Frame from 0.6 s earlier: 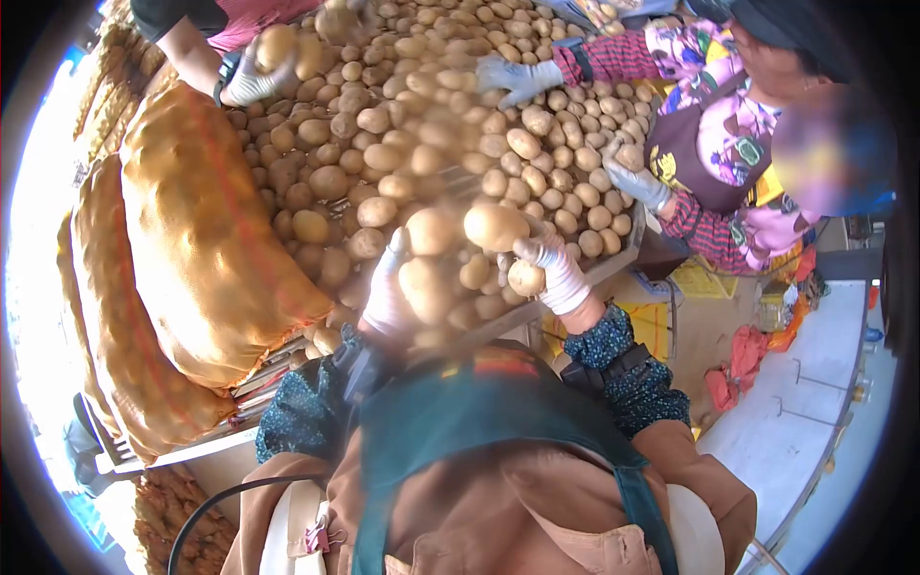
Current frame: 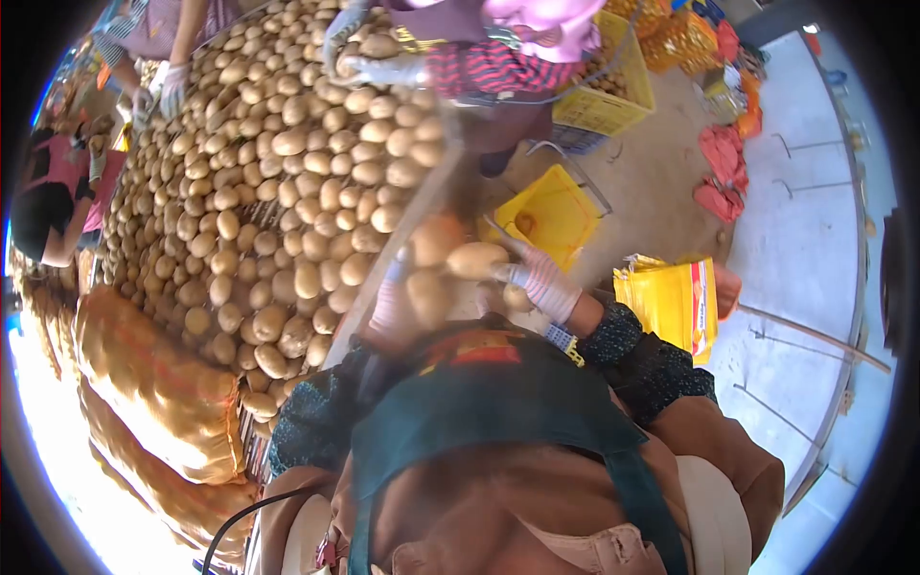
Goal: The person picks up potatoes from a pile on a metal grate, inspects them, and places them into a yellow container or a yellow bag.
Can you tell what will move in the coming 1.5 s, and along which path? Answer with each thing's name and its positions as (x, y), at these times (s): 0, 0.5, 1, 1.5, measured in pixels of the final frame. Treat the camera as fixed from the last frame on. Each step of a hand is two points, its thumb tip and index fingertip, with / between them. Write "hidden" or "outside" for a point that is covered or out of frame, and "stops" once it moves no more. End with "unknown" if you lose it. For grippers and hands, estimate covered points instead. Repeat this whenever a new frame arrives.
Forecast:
large oval potato: (477, 260) (560, 224) hidden hidden
small round potato: (516, 296) (592, 270) (570, 231) (479, 228)
left hand: (400, 242)/(447, 233) (520, 232)/(538, 226) (476, 266)/(479, 256) (409, 266)/(420, 258)
right hand: (494, 265)/(483, 244) (604, 228)/(579, 237) (582, 237)/(562, 211) (475, 249)/(465, 210)

